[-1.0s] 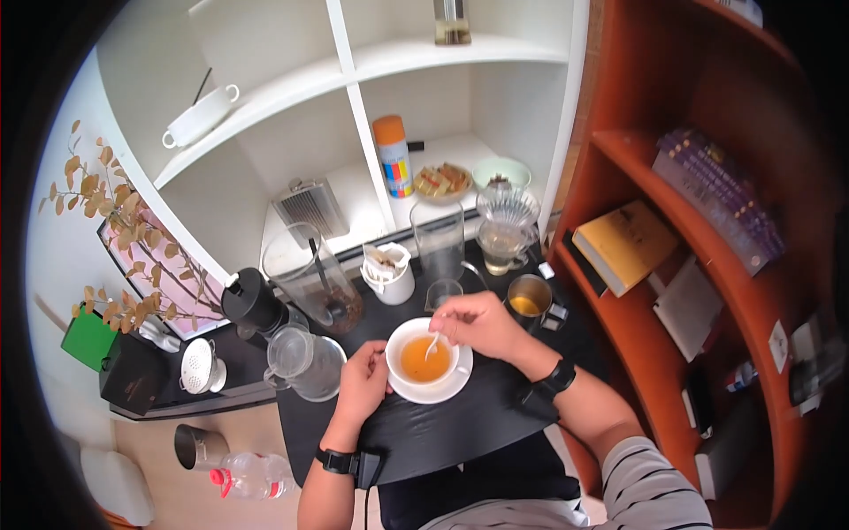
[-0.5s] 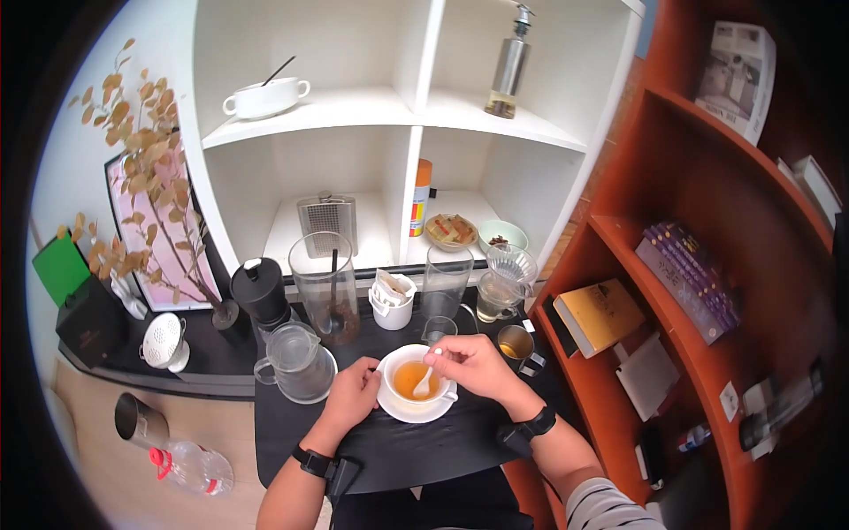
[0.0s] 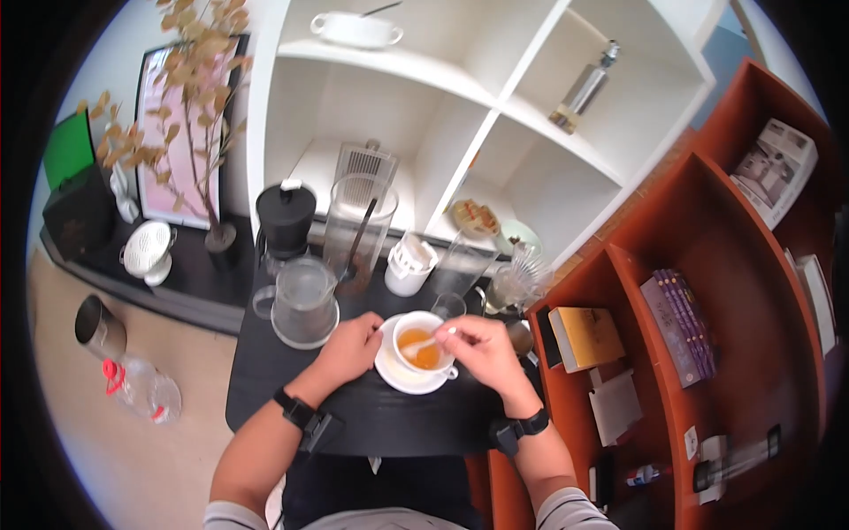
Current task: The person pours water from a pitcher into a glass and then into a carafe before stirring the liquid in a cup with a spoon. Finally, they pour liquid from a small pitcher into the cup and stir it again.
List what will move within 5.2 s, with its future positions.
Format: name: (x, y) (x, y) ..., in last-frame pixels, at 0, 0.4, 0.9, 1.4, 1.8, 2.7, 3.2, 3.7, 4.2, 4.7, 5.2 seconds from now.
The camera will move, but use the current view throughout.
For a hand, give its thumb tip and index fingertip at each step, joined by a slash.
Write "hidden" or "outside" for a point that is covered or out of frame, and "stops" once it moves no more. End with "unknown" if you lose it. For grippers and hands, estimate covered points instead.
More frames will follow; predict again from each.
white ceramic spoon: (423, 344) (435, 345) (430, 336) (439, 326) (442, 325) (442, 336) (455, 340) (451, 341) (440, 338) (474, 347) (471, 373)
right hand: (441, 334)/(439, 332) (445, 330)/(443, 327) (442, 329)/(441, 325) (445, 323)/(445, 320) (451, 321)/(449, 316) (458, 334)/(451, 327) (468, 331)/(461, 328) (465, 332)/(460, 327) (465, 328)/(459, 323) (509, 352)/(500, 350) (502, 375)/(493, 374)

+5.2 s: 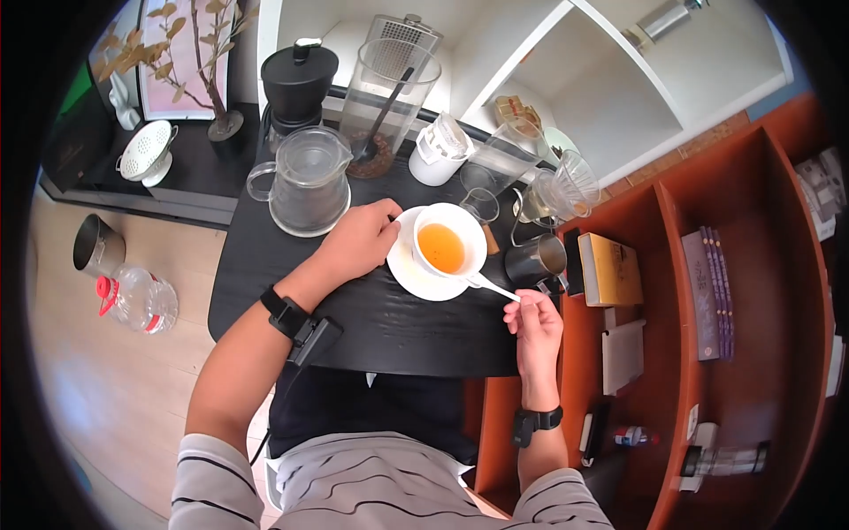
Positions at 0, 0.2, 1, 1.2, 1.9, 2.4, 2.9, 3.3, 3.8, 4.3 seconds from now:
lidded glass carafe with handle: (310, 182) (310, 182) (310, 182) (310, 182) (315, 184) (318, 193) (319, 195) (318, 195) (312, 204) (315, 208)
left hand: (397, 223)/(399, 219) (396, 224)/(399, 222) (395, 227)/(399, 212) (367, 209)/(375, 193) (268, 149)/(269, 170) (274, 163)/(270, 196) (280, 173)/(272, 183) (303, 215)/(278, 175) (304, 230)/(273, 189) (298, 240)/(274, 205)
right hand: (527, 296)/(518, 292) (505, 294)/(505, 287) (502, 304)/(511, 293) (505, 304)/(514, 292) (525, 306)/(532, 295) (530, 307)/(536, 296) (570, 304)/(586, 295) (556, 290)/(565, 279) stops

